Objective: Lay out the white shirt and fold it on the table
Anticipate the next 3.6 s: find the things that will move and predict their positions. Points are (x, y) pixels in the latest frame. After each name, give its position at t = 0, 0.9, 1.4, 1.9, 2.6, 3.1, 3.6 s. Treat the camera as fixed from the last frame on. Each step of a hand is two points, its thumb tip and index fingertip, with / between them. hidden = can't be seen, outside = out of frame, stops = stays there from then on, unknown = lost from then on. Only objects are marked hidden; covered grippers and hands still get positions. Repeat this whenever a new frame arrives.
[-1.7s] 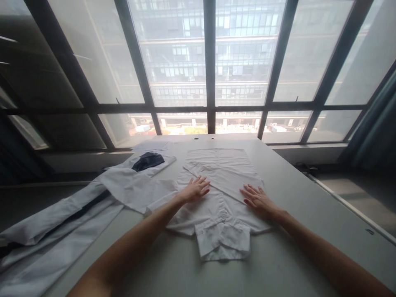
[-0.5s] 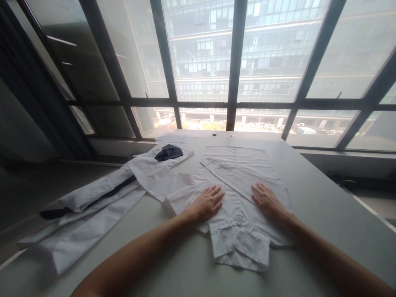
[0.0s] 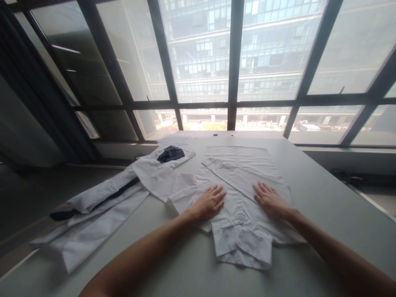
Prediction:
left hand: (223, 203)/(227, 193) (224, 204)/(227, 194) (176, 164)/(176, 160) (141, 169)/(138, 166) (205, 181)/(216, 170) (224, 203)/(225, 204) (227, 207)/(226, 205)
right hand: (256, 196)/(254, 186) (265, 187)/(262, 179) (265, 189)/(262, 183) (265, 189)/(262, 183) (265, 189)/(262, 183) (249, 186)/(246, 183) (218, 185)/(226, 187)

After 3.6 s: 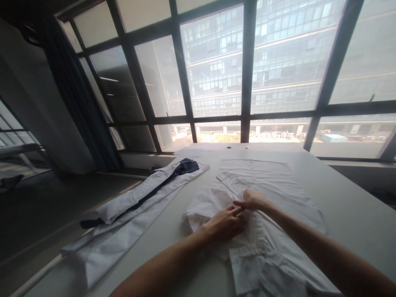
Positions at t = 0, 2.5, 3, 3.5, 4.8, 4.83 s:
white collared shirt: (257, 216) (258, 208) (258, 211) stops
left hand: (246, 230)/(245, 226) (206, 190)/(213, 187) (221, 229)/(225, 213) (215, 190)/(217, 185) (206, 238)/(202, 243) (205, 238)/(202, 244)

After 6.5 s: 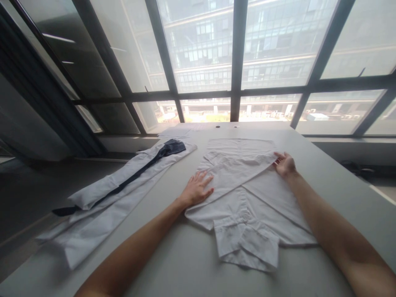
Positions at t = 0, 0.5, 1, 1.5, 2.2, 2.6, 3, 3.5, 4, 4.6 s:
left hand: (213, 189)/(213, 177) (212, 189)/(212, 177) (212, 189)/(212, 177) (216, 193)/(220, 186) (220, 202)/(223, 187) (207, 179)/(211, 172) (209, 192)/(213, 181) (203, 210)/(211, 196) (212, 182)/(212, 173) (211, 183)/(212, 173)
right hand: (283, 150)/(278, 150) (271, 151)/(269, 148) (252, 165)/(252, 159) (227, 158)/(219, 162) (276, 151)/(265, 148) (277, 151)/(264, 148) (276, 151)/(263, 148) (271, 150)/(261, 149) (223, 163)/(215, 169) (291, 152)/(284, 149)

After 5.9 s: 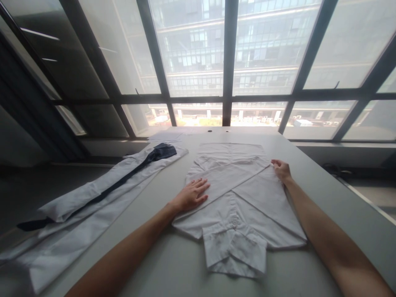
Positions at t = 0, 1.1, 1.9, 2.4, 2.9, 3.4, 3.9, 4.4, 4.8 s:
left hand: (207, 197)/(211, 185) (198, 186)/(202, 179) (201, 207)/(208, 203) (204, 209)/(211, 196) (201, 197)/(206, 192) (197, 157)/(200, 155) unknown
right hand: (273, 164)/(270, 161) (269, 166)/(266, 165) (269, 166)/(268, 166) (269, 167)/(267, 166) (271, 167)/(267, 165) (280, 166)/(278, 161) (279, 167)/(276, 162) stops

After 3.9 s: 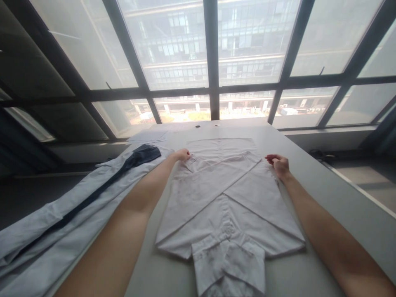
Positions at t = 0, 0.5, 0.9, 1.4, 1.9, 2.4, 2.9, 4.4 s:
right hand: (272, 160)/(268, 156) (272, 161)/(267, 157) (272, 160)/(267, 157) (268, 160)/(264, 159) (268, 160)/(264, 158) (265, 164)/(264, 164) (270, 160)/(267, 161) (267, 163)/(263, 161)

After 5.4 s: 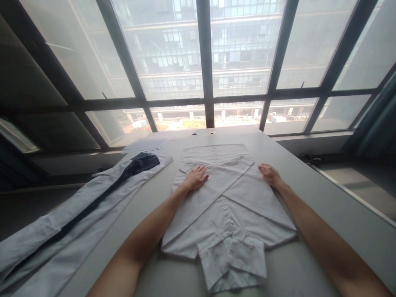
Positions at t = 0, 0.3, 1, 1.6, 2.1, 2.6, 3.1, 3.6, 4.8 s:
right hand: (259, 167)/(257, 168) (259, 166)/(257, 168) (259, 167)/(257, 169) (259, 167)/(257, 169) (259, 167)/(257, 169) (259, 168)/(257, 168) (259, 168)/(256, 168) (259, 168)/(256, 168) (264, 169)/(254, 177)

